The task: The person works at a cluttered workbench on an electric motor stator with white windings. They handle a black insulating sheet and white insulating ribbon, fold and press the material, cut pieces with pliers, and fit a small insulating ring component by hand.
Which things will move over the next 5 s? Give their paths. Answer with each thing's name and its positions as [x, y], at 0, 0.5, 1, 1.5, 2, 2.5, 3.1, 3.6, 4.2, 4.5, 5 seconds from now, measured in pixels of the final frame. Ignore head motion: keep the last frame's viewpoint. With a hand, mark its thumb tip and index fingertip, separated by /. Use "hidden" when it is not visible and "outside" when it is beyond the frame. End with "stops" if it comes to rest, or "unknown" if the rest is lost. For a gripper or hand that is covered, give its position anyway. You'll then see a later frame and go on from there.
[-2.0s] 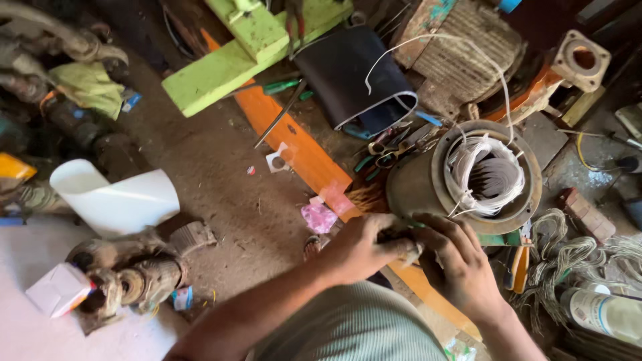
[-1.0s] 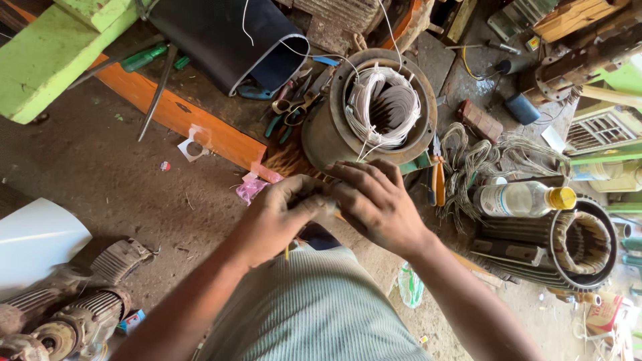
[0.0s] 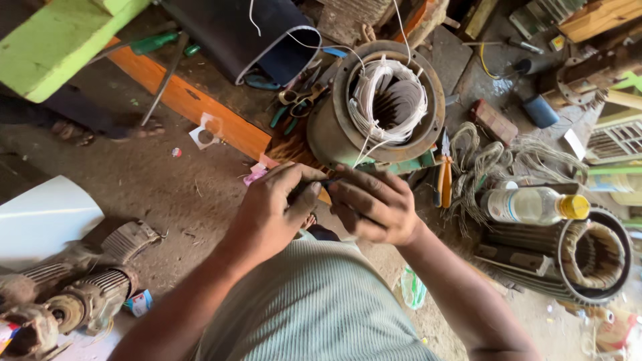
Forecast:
strip of whitish insulating ribbon: [314, 156] [319, 156] [332, 196] [345, 196] [341, 190] [336, 178] [321, 162] hidden hidden hidden hidden
spliced bundle of stator lead wires: [327, 182] [336, 177] [343, 189] [337, 183] [330, 178] [337, 175] [336, 180] [336, 179] [337, 178] stops
left hand: [316, 188]/[317, 178] [331, 190]/[328, 167] [328, 193]/[329, 181] [332, 198]/[325, 190] [322, 200]/[320, 182] [332, 191]/[329, 180] [323, 194]/[325, 172] [333, 189]/[334, 189] [325, 187]/[333, 190] [325, 184]/[319, 175] [330, 188]/[324, 177]
right hand: [332, 201]/[338, 207] [323, 149]/[325, 142] [338, 168]/[334, 156] [347, 174]/[340, 157] [347, 168]/[336, 157] [356, 176]/[344, 153] [328, 156]/[318, 146] [339, 198]/[345, 173] [360, 206]/[363, 187] [349, 176]/[354, 176] [351, 167]/[341, 149]

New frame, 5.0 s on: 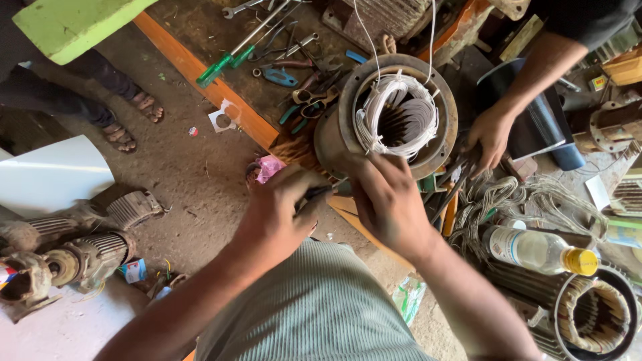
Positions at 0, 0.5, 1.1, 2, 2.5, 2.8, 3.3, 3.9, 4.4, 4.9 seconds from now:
spliced bundle of stator lead wires: [335, 186] [327, 179] [334, 188] [332, 187] [333, 186] [333, 186] [334, 178] [323, 180] [313, 171] [319, 162]
left hand: [322, 197]/[319, 185] [314, 196]/[313, 181] [323, 204]/[320, 195] [322, 196]/[314, 191] [326, 197]/[316, 186] [326, 198]/[326, 193] [325, 192]/[326, 178] [317, 177]/[313, 176] [312, 161]/[295, 168] [329, 150]/[312, 161]
right hand: [348, 180]/[340, 160] [335, 172]/[330, 162] [341, 200]/[338, 191] [342, 186]/[339, 177] [347, 191]/[339, 172] [346, 205]/[340, 191] [338, 171]/[339, 159] [320, 184]/[309, 198] [313, 177]/[302, 177] [309, 282]/[304, 276]

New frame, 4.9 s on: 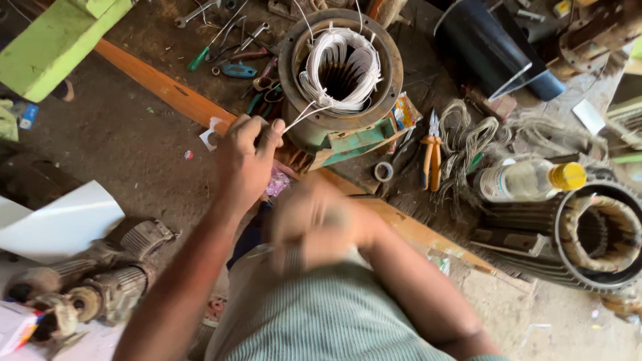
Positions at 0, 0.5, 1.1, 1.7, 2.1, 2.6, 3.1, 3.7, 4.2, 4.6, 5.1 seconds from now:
roll of black electrical tape: [383, 171] [383, 173] [298, 208] [296, 195] [261, 166] [237, 141] [253, 170] [261, 161] [251, 126] [291, 181] [241, 125]
spliced bundle of stator lead wires: [282, 132] [287, 160] [274, 171] [271, 153] [279, 157] [284, 159] [278, 157] [287, 154] [294, 149] [302, 167] [284, 137]
left hand: [287, 117]/[277, 135] [289, 175]/[285, 160] [282, 215]/[279, 195] [247, 169]/[249, 152] [249, 173]/[256, 148] [257, 177]/[258, 168] [255, 169]/[254, 161] [260, 159]/[256, 159] [276, 150]/[267, 161] [212, 115]/[210, 116] [270, 167]/[267, 156]
right hand: [278, 236]/[279, 237] [374, 183]/[381, 159] [313, 234]/[316, 224] [315, 217]/[310, 214] [278, 190]/[287, 190] [262, 171]/[277, 148] [296, 174]/[308, 149] [289, 173]/[294, 167] [305, 178]/[319, 172] [315, 182]/[326, 179] [284, 146]/[290, 137]

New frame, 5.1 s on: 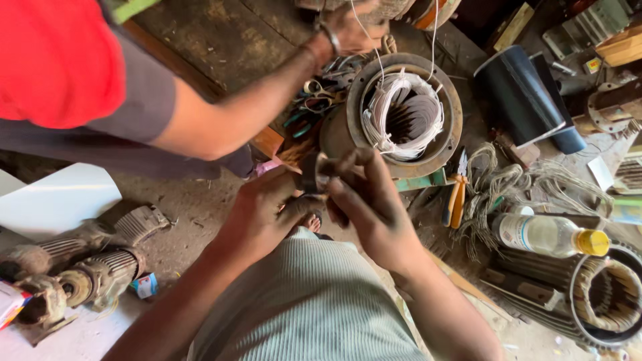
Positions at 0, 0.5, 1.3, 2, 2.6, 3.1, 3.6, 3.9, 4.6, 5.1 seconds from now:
roll of black electrical tape: [316, 173] [304, 163] [325, 167] [328, 178] [335, 179] [335, 159] [343, 162] [334, 161] [332, 157] [334, 179]
spliced bundle of stator lead wires: [333, 171] [332, 170] [337, 179] [345, 187] [341, 181] [339, 175] [354, 171] [339, 174] [341, 170] [347, 175]
left hand: [315, 200]/[313, 187] [315, 178]/[316, 178] [319, 173]/[308, 178] [323, 176]/[314, 180] [324, 182]/[313, 184] [332, 171]/[315, 178] [329, 183]/[319, 176] [337, 166]/[322, 174] [335, 176]/[331, 156] [346, 168]/[334, 164]
right hand: [341, 187]/[347, 178] [323, 190]/[337, 185] [334, 199]/[345, 195] [345, 210]/[358, 200] [342, 197]/[355, 194] [356, 191]/[364, 182] [374, 169]/[377, 158] [346, 201]/[356, 191] [359, 168]/[352, 144] [335, 186]/[327, 181]

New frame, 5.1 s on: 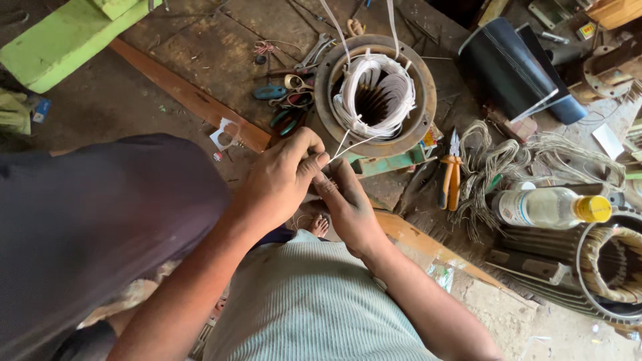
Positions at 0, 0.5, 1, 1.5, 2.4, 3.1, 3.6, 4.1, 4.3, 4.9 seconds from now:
roll of black electrical tape: [316, 166] [321, 187] [346, 178] [376, 168] [331, 216] [315, 177] [310, 188] [304, 169] [313, 176] [314, 205]
spliced bundle of stator lead wires: [329, 161] [330, 155] [339, 141] [328, 155] [310, 182] [324, 183] [325, 170] [326, 169] [333, 166] [318, 183]
left hand: [324, 153]/[312, 151] [314, 157]/[319, 148] [331, 139]/[322, 149] [314, 163]/[315, 157] [298, 210]/[286, 196] [304, 203]/[298, 199] [297, 198]/[293, 185] [297, 186]/[289, 184] [297, 197]/[291, 184] [292, 191]/[290, 180]
right hand: [319, 174]/[313, 171] [328, 171]/[313, 165] [402, 316]/[363, 310] [398, 143]/[352, 138] [331, 236]/[339, 228] [323, 196]/[319, 172] [340, 188]/[345, 157] [314, 195]/[317, 190] [340, 185]/[350, 162] [331, 204]/[341, 200]

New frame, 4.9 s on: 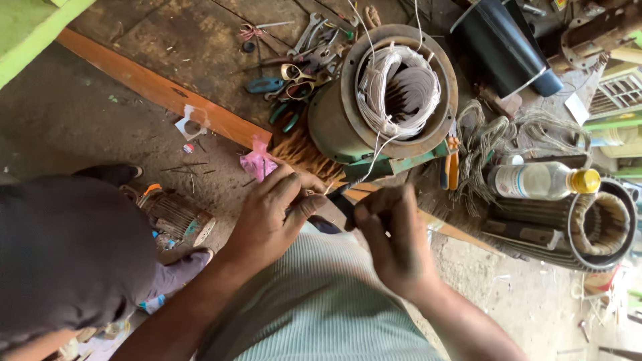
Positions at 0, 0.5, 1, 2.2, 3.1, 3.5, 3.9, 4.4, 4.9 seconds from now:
roll of black electrical tape: [344, 209] [320, 167] [333, 160] [353, 167] [337, 165] [344, 150] [349, 173] [345, 169] [347, 188]
spliced bundle of stator lead wires: [347, 187] [351, 178] [352, 170] [360, 149] [347, 164] [359, 154] [348, 165] stops
left hand: [322, 198]/[316, 186] [329, 180]/[319, 196] [331, 184]/[318, 181] [329, 185]/[320, 173] [337, 162]/[318, 179] [335, 175]/[324, 173] [338, 162]/[326, 168] [341, 157]/[323, 162] [341, 171]/[338, 154]
right hand: [361, 206]/[372, 202] [337, 198]/[352, 197] [360, 188]/[368, 173] [379, 155]/[379, 140] [371, 170]/[380, 161] [375, 145]/[364, 137] [353, 181]/[369, 168] [353, 191]/[347, 172] [351, 178]/[329, 172]

